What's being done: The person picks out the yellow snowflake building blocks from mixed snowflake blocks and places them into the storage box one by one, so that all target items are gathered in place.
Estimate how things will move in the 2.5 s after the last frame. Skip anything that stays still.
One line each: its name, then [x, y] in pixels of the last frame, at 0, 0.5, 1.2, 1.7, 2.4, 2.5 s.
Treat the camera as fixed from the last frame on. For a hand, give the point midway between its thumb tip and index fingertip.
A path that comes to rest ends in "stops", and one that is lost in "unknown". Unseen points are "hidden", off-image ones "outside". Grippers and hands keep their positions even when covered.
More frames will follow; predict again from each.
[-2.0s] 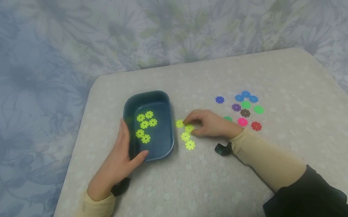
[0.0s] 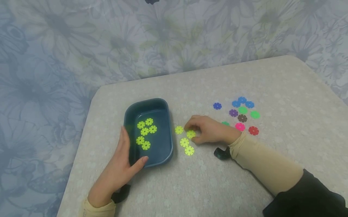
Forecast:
yellow snowflake block: [191, 134] [191, 134] [192, 133] [193, 126] [193, 121] [192, 117]
right hand: [185, 135] [184, 133] [188, 132] [189, 125] [188, 119] [187, 116]

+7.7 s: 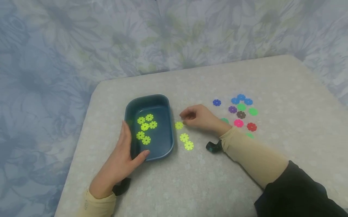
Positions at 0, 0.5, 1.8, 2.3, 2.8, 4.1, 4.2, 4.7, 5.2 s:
yellow snowflake block: [179, 125] [179, 125] [185, 127] stops
right hand: [178, 119] [176, 123] [178, 128] [179, 128] [179, 127] [181, 129] [181, 129] stops

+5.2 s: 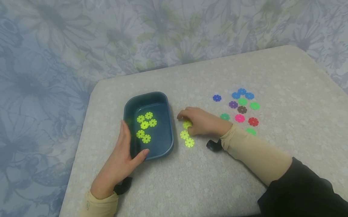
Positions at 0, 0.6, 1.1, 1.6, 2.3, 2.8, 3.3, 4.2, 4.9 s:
yellow snowflake block: [187, 125] [188, 122] [188, 119] [189, 114] [148, 103] [130, 113] [138, 122] [141, 126] [144, 126]
right hand: [180, 124] [183, 123] [184, 119] [186, 114] [145, 103] [127, 113] [133, 122] [136, 127] [128, 119]

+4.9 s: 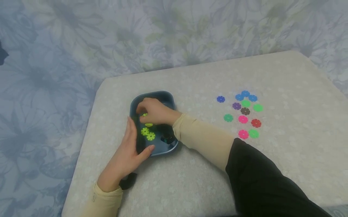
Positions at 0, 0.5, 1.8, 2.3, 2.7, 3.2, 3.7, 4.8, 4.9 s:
right hand: [134, 116] [146, 105] [190, 140] [191, 138] [193, 138] [191, 138] [191, 136] stops

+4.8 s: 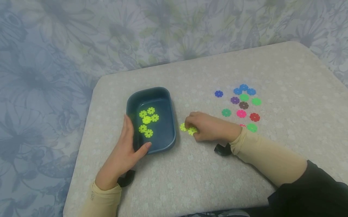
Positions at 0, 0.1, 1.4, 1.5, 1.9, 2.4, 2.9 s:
yellow snowflake block: [192, 131] [193, 131] [193, 129] [194, 127] [198, 116] [202, 107] hidden
right hand: [187, 131] [187, 131] [189, 131] [190, 128] [195, 117] [199, 107] unknown

